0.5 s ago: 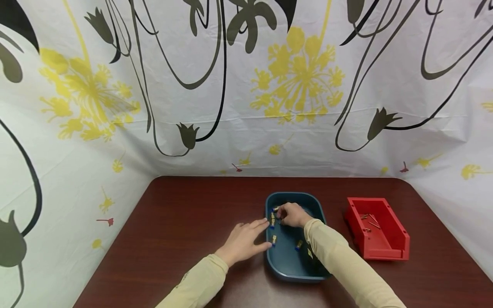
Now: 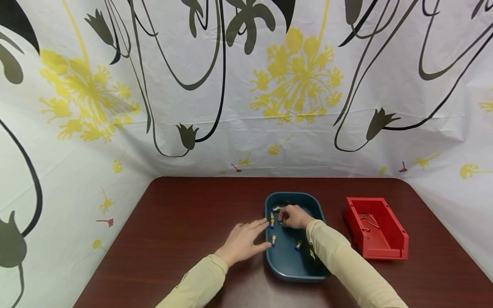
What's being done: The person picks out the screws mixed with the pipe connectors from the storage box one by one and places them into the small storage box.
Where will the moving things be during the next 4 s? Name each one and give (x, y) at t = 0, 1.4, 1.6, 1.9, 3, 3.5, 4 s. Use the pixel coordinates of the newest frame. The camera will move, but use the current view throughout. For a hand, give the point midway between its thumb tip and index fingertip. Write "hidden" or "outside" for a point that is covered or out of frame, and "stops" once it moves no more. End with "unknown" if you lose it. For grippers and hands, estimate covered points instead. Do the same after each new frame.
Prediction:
small metal screw: (280, 222) (283, 220) (283, 215) (285, 210) (330, 192) (353, 195) (364, 202)
right hand: (286, 223) (286, 221) (288, 217) (291, 211) (335, 193) (358, 195) (368, 203)

